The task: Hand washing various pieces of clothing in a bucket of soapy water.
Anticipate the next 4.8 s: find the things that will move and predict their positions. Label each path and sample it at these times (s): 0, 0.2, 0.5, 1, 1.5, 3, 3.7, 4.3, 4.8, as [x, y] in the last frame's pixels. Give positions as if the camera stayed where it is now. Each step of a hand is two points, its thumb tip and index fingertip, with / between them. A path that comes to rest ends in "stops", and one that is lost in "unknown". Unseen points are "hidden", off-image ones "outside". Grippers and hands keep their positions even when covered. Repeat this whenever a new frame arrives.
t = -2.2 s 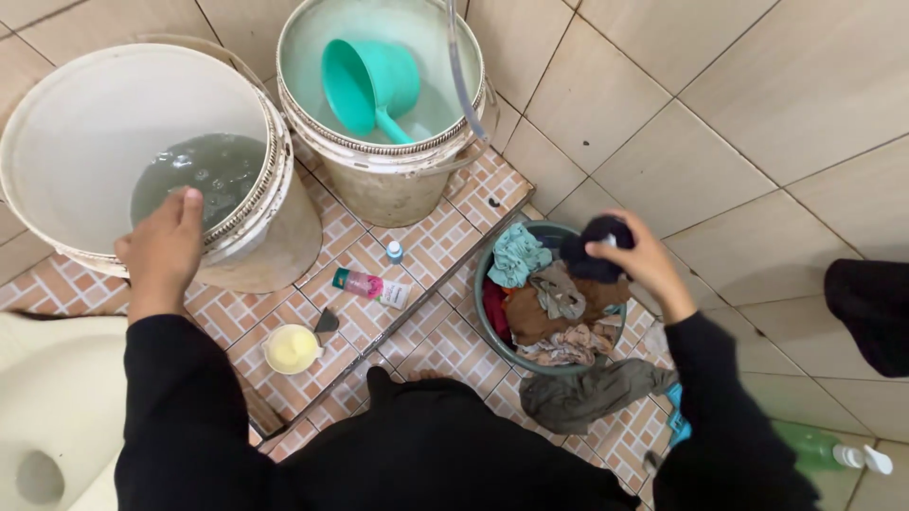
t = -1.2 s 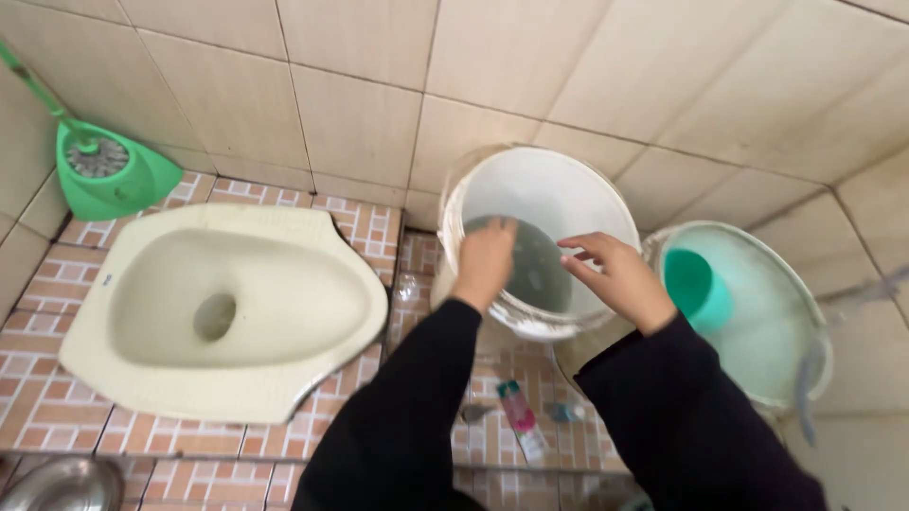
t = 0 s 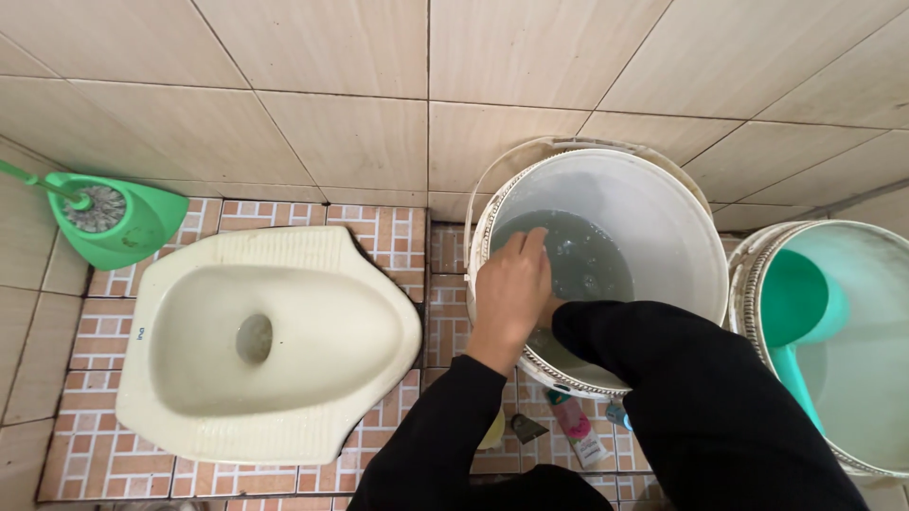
navy blue garment: hidden hidden [550, 317] [580, 256] [619, 233] [617, 248] [649, 197] [609, 248] [573, 298]
left hand: [539, 251]/[539, 235] [535, 252]/[535, 241] [531, 251]/[534, 245] [541, 243]/[540, 234] [596, 225]/[586, 203] [628, 191]/[637, 166] [570, 193]/[578, 168] [635, 238]/[603, 208] [594, 265]/[569, 245]
right hand: [511, 303]/[502, 297] [513, 304]/[503, 297] [545, 312]/[550, 300] [601, 212]/[595, 214] [690, 159]/[670, 170] [659, 223]/[657, 212] [787, 160]/[726, 161] [642, 206]/[580, 213] [553, 228]/[530, 246]

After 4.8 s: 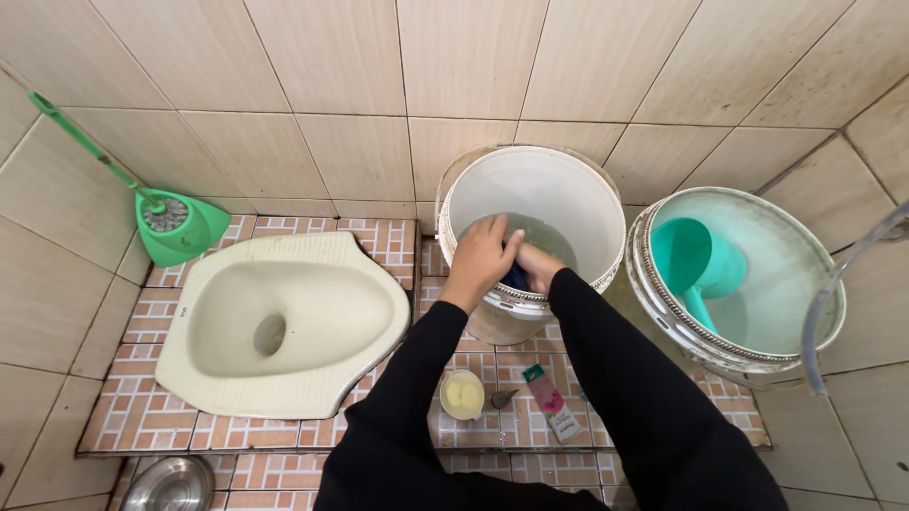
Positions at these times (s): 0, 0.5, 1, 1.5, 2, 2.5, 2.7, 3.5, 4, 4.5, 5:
navy blue garment: [516, 277] [509, 279] [507, 281] [519, 273] [514, 280] [730, 375] outside outside hidden hidden hidden
left hand: [521, 232]/[506, 225] [505, 225]/[497, 236] [511, 225]/[499, 245] [532, 217]/[516, 227] [527, 215]/[519, 228] [594, 241]/[595, 236] [617, 272]/[611, 269] [486, 252]/[485, 245] [487, 236]/[492, 227] [489, 236]/[492, 220] [492, 247]/[501, 223]
right hand: [503, 234]/[486, 249] [489, 245]/[479, 257] [491, 244]/[477, 252] [527, 212]/[494, 225] [525, 222]/[500, 226] [731, 382]/[746, 363] outside outside [583, 260]/[581, 249] [501, 272]/[501, 263] [497, 302]/[491, 300]

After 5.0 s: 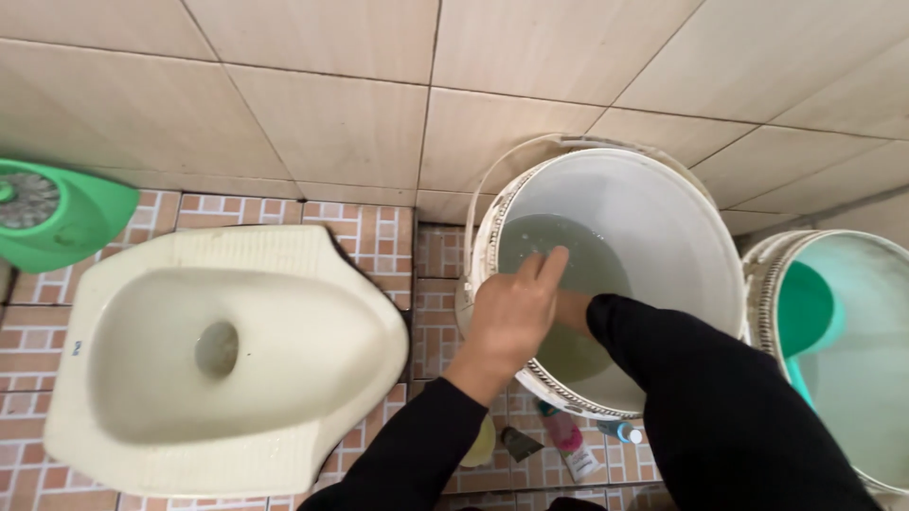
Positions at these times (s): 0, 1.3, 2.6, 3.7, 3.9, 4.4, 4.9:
left hand: [544, 285]/[558, 253] [533, 332]/[533, 305] outside outside outside outside outside/[474, 505]
right hand: [530, 288]/[521, 284] [653, 318]/[643, 286] outside outside outside outside [618, 415]/[609, 416]

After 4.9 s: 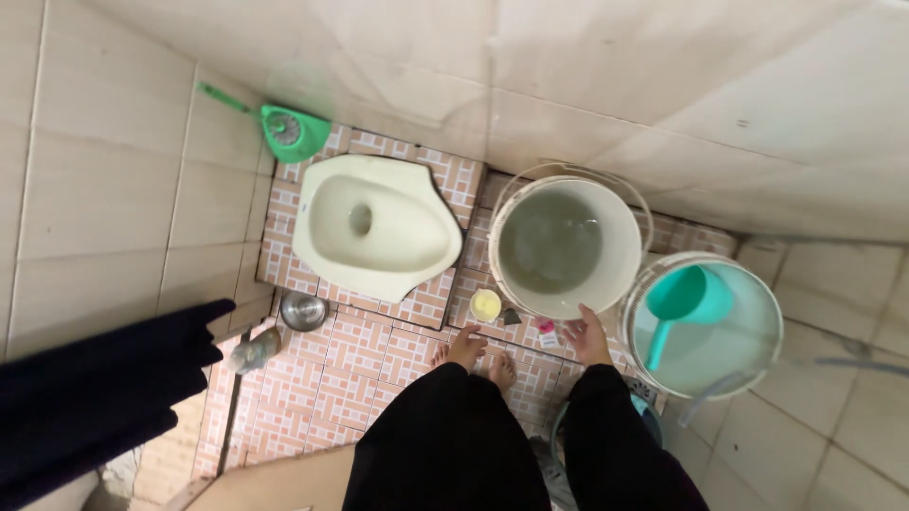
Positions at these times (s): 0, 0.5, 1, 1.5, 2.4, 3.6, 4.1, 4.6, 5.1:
large white bucket: [565, 247] [578, 245] [573, 237] [546, 235] [504, 223] [492, 215] stops
left hand: [489, 336]/[483, 320] [481, 329]/[477, 316] [472, 329]/[468, 316] [511, 317]/[509, 289] [519, 300]/[522, 270] [495, 272]/[493, 242] stops
right hand: [583, 306]/[580, 306] [589, 308]/[591, 300] [594, 301]/[597, 293] [589, 288]/[594, 287] [526, 274]/[529, 281] [588, 257]/[584, 261] [594, 258]/[592, 258] stops

